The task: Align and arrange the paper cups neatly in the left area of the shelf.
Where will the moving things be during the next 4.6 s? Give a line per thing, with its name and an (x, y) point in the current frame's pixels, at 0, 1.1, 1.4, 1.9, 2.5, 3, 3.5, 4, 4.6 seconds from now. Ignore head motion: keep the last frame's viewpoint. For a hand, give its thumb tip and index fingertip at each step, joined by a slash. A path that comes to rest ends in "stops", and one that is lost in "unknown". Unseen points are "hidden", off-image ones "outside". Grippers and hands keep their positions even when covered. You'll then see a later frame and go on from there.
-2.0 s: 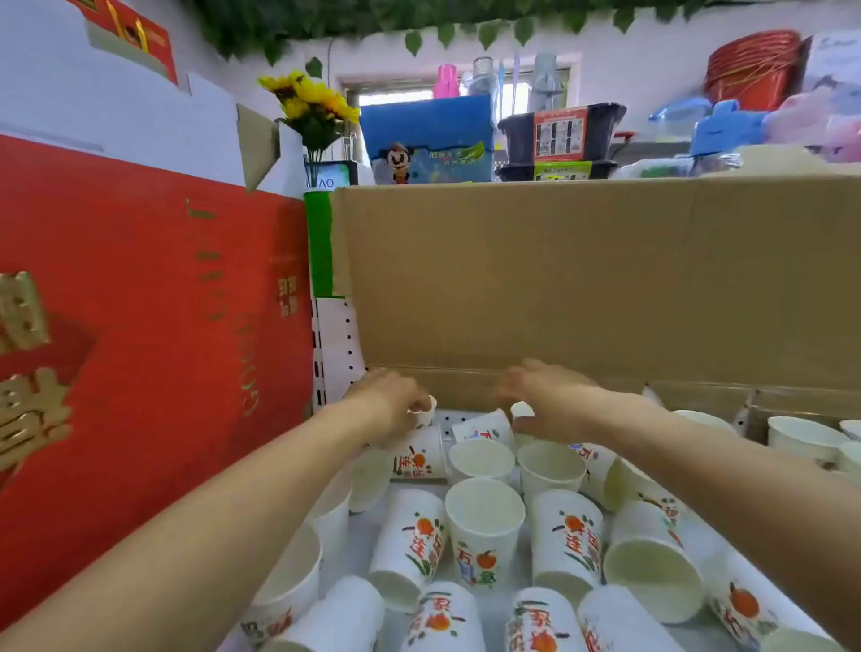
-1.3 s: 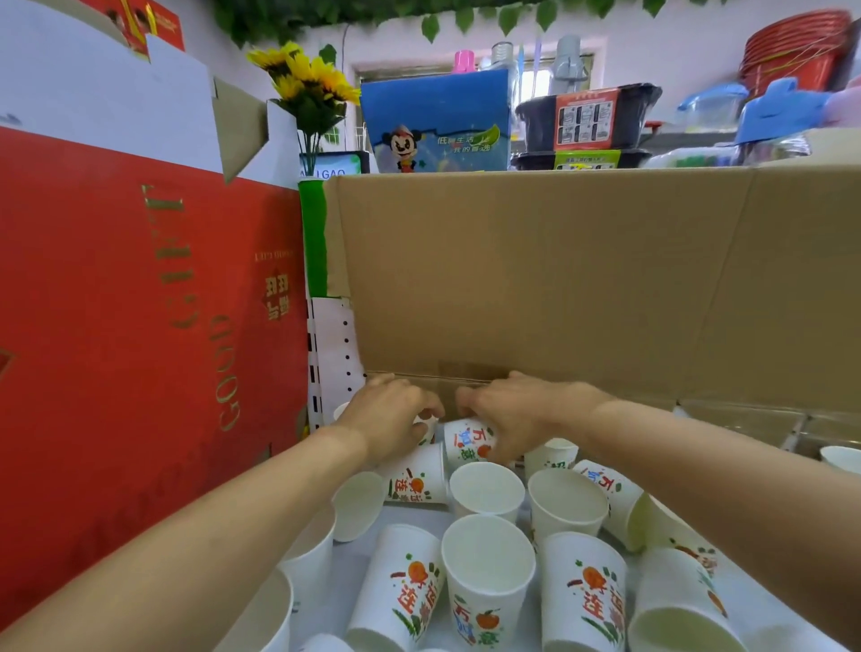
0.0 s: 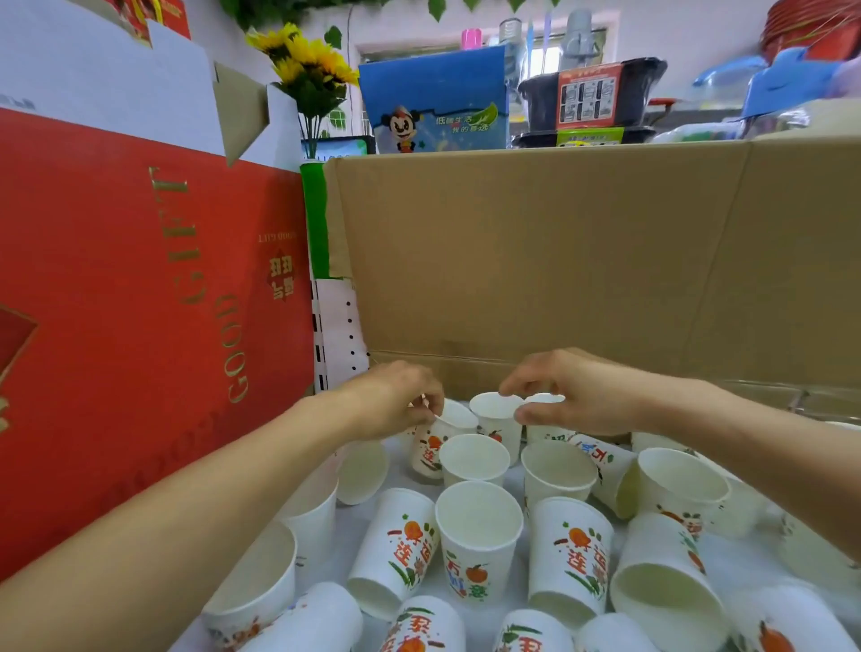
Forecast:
white printed paper cup: (439, 438) (387, 453) (401, 450) stops
white printed paper cup: (394, 551) (394, 551) (394, 551) (394, 551) (381, 564) (374, 505) (385, 530) stops
white printed paper cup: (250, 585) (250, 585) (250, 585) (244, 563) (295, 509) (289, 518) (286, 506) stops
white printed paper cup: (309, 625) (309, 625) (309, 625) (309, 625) (309, 625) (309, 625) (309, 625) (292, 604) (274, 600)
white printed paper cup: (424, 629) (424, 629) (424, 629) (424, 629) (424, 629) (424, 629) (424, 629) outside (404, 620)
left hand: (434, 416)/(437, 415) (361, 438)/(362, 438) (375, 428)/(370, 413) (287, 621)/(268, 516) (316, 510)/(289, 447) (301, 499)/(275, 438) outside/(241, 599) outside/(252, 562) outside/(283, 526)
right hand: (513, 411)/(496, 393) (495, 445)/(476, 440) (491, 447)/(473, 443) (403, 488)/(437, 490) (394, 493)/(412, 508) (362, 482)/(374, 487) outside/(340, 638) outside outside/(390, 533)

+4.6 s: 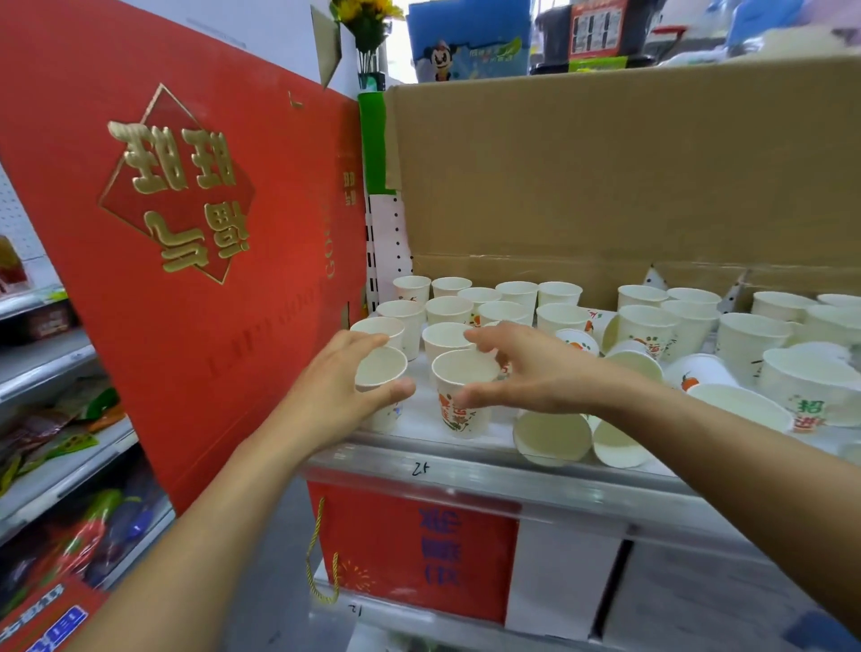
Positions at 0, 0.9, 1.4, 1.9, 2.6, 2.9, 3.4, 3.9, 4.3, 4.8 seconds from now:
white printed paper cup: (464, 390) hidden hidden hidden (397, 382) stops
white printed paper cup: (552, 433) (541, 402) (541, 400) (513, 391) stops
white printed paper cup: (622, 441) (621, 400) (624, 408) (586, 404) stops
white printed paper cup: (576, 343) (576, 343) (576, 343) (576, 343) (572, 343) (578, 351) (567, 351) (557, 359) stops
white printed paper cup: (632, 363) (632, 363) (632, 363) (632, 363) (632, 363) (652, 374) (628, 380) stops
left hand: (417, 382)/(388, 332) (538, 364)/(532, 367) (588, 400)/(560, 335) (567, 381)/(531, 329) (579, 330)/(583, 292) (574, 340)/(572, 339) (571, 351)/(573, 343) (627, 301)/(620, 297) (624, 317)/(608, 304) (595, 293)/(585, 291)
right hand: (451, 393)/(460, 326) (634, 354)/(625, 358) (629, 406)/(599, 348) (607, 321)/(591, 306) (587, 335)/(599, 335) (629, 362)/(622, 330) (629, 340)/(636, 353) (656, 323)/(643, 315) (691, 325)/(680, 325) (685, 329)/(656, 321)

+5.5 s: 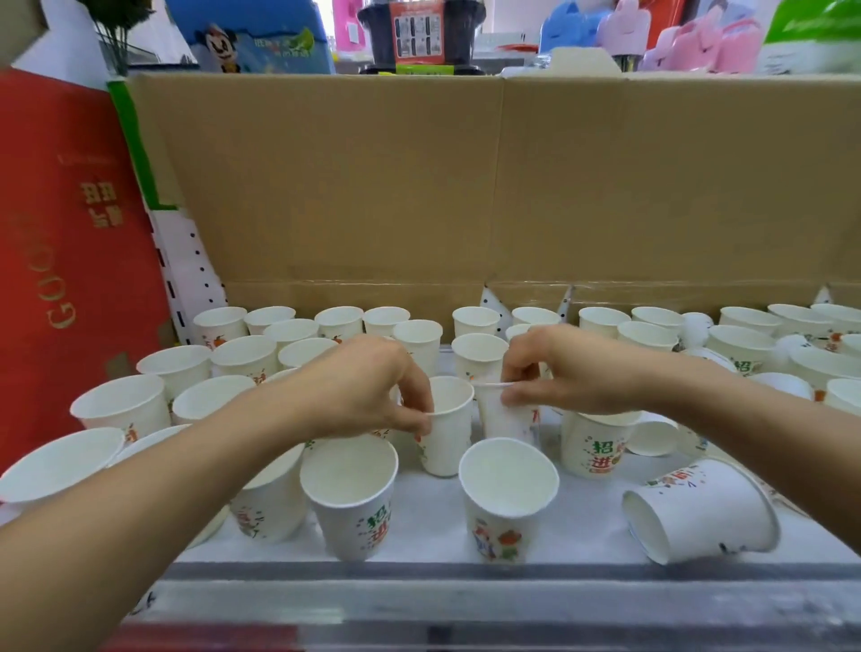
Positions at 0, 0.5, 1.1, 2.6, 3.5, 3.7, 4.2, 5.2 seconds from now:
white printed paper cup: (444, 423) (452, 396) (452, 396) (452, 396) hidden hidden hidden hidden
white printed paper cup: (507, 497) (507, 497) (460, 454) (572, 466) (543, 460) stops
white printed paper cup: (700, 511) (700, 511) (668, 507) (673, 473) stops
white printed paper cup: (651, 433) (651, 433) (651, 433) (651, 433) (640, 394) (645, 370) (643, 393) (643, 393)
white printed paper cup: hidden hidden hidden hidden (617, 345) (617, 345) (594, 356) (624, 337)
left hand: (434, 425)/(429, 420) (522, 421)/(504, 394) (464, 471)/(478, 435) (615, 496)/(564, 420) (560, 362)/(570, 367) (565, 348)/(584, 345) (599, 335)/(586, 325) (661, 326)/(658, 320)
right hand: (500, 396)/(515, 398) (533, 400)/(512, 379) (724, 475)/(704, 427) (734, 486)/(702, 469) (627, 365)/(646, 376) (648, 355)/(644, 361) (723, 313)/(709, 316) (708, 352)/(720, 351)

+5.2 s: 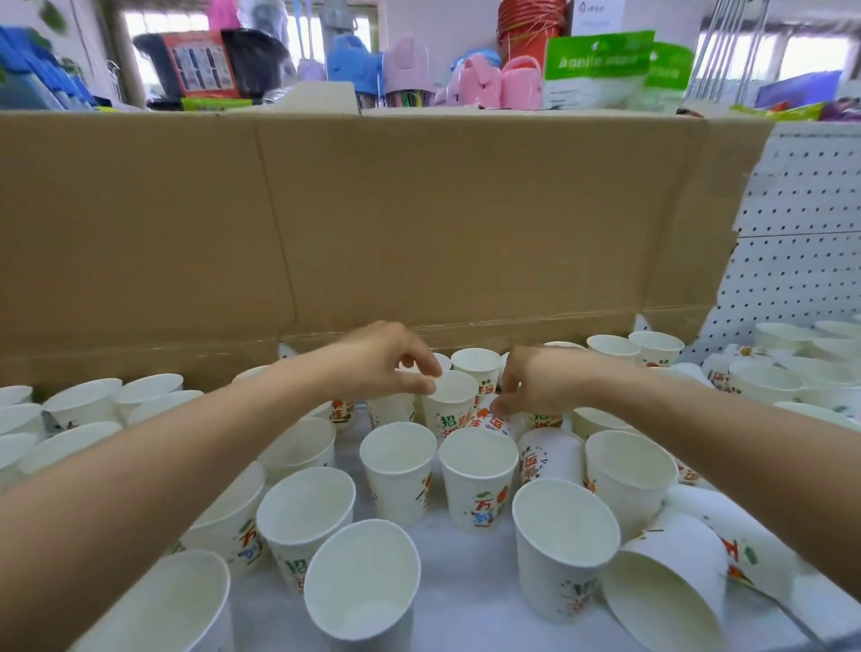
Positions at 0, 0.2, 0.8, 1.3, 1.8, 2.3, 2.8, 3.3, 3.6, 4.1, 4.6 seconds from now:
white printed paper cup: (391, 401) (397, 404) (420, 418) hidden hidden hidden hidden hidden hidden hidden hidden
white printed paper cup: (564, 544) (564, 544) (564, 544) (562, 548) (459, 559) (447, 558) (447, 558) (447, 558) hidden hidden hidden
white printed paper cup: (666, 585) (666, 585) (666, 585) (665, 607) (575, 586) (575, 594) (575, 594) (575, 594) (573, 584) hidden hidden
white printed paper cup: (552, 457) (552, 457) (552, 457) (552, 457) (552, 457) (552, 473) (556, 457) (631, 512) (631, 512) hidden hidden
white printed paper cup: (733, 538) (733, 538) (733, 538) (733, 538) (733, 538) (733, 538) (733, 538) (733, 538) (716, 530) (690, 558) (714, 547)
left hand: (436, 383)/(442, 373) (440, 404)/(449, 400) (464, 439)/(484, 415) (583, 558)/(604, 521) (505, 601)/(499, 544) (573, 448)/(562, 400) (567, 422)/(588, 409) (707, 462)/(660, 436) (672, 638)/(644, 510) (822, 602)/(744, 454) (719, 443)/(729, 438)
right hand: (492, 406)/(514, 401) (485, 403)/(504, 408) (544, 413)/(521, 404) (663, 614)/(627, 536) (591, 527)/(579, 534) (635, 480)/(618, 455) (666, 468)/(647, 459) (823, 533)/(743, 502) (750, 494)/(765, 522) (821, 446)/(780, 441) (858, 468)/(835, 464)

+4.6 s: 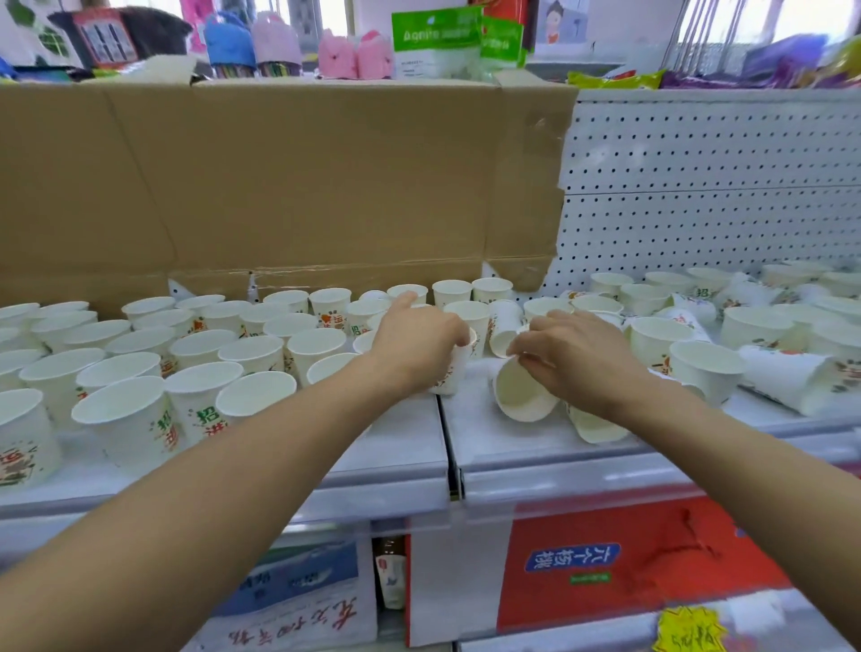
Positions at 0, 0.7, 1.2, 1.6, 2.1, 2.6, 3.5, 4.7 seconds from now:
white printed paper cup: (377, 398) (426, 402) (435, 405) stops
white printed paper cup: (525, 387) (513, 395) (513, 395) (513, 395) (513, 395) (513, 395) (513, 395) (492, 369)
white printed paper cup: (599, 419) (599, 419) (599, 419) (599, 419) (599, 419) (599, 419) (599, 419) (596, 390)
left hand: (438, 342)/(458, 342) (420, 384)/(431, 349) (355, 316)/(366, 306) (333, 321)/(338, 321) (375, 300)/(370, 287) (381, 317)/(374, 299) (420, 300)/(427, 292) (484, 382)/(479, 372)
right hand: (520, 356)/(511, 355) (500, 315)/(508, 323) (422, 315)/(411, 289) (420, 326)/(409, 310) (434, 302)/(429, 293) (472, 277)/(470, 275) (499, 295)/(488, 294) (578, 360)/(580, 369)

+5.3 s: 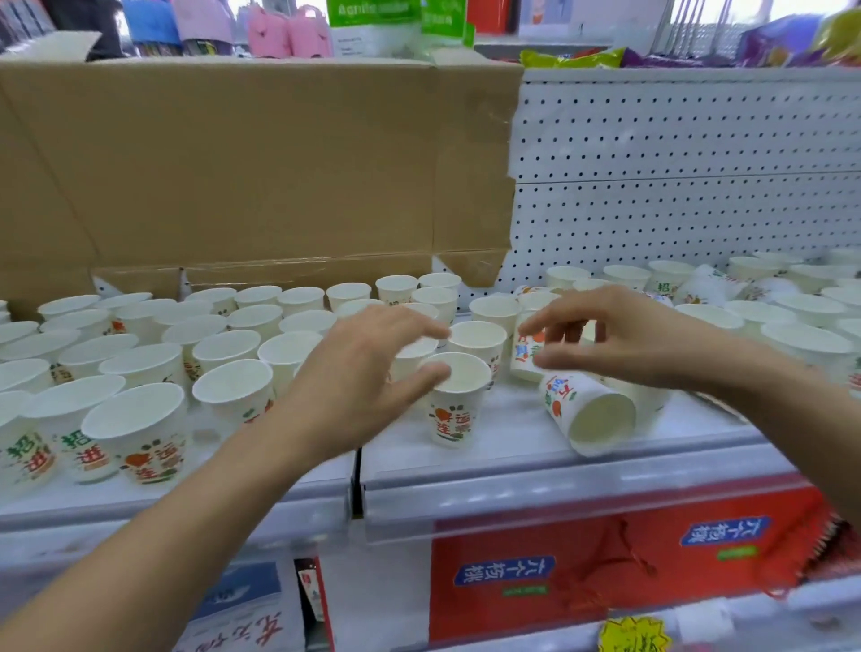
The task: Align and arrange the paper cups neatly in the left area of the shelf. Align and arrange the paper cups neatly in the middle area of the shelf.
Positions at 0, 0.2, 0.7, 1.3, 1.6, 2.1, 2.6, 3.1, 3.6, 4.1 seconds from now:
white printed paper cup: (455, 397) (461, 398) (418, 401) (402, 412) (402, 412) (402, 412) (402, 412) hidden hidden hidden
white printed paper cup: (587, 411) (588, 408) (497, 405) stops
white printed paper cup: (531, 350) (531, 350) (536, 346) (542, 341) (546, 362) (552, 370) stops
white printed paper cup: hidden hidden hidden (654, 392) (631, 379) stops
white printed paper cup: hidden hidden hidden hidden hidden hidden (509, 288) (512, 297) (520, 314) (486, 295)
left hand: (451, 361)/(449, 328) (482, 401)/(489, 374) (443, 409)/(456, 372) (558, 331)/(570, 285) (569, 337)/(588, 316) (534, 255)/(540, 256) (498, 268)/(503, 272) (525, 307)/(515, 292) (539, 296)/(518, 294) (475, 271)/(476, 275)
right hand: (534, 359)/(519, 336) (610, 406)/(555, 392) (522, 374)/(547, 401) (667, 394)/(641, 369) (651, 376)/(658, 374) (633, 290)/(634, 304) (574, 293)/(569, 302) (543, 282)/(537, 282) (549, 272)/(541, 276) (542, 264)/(535, 268)

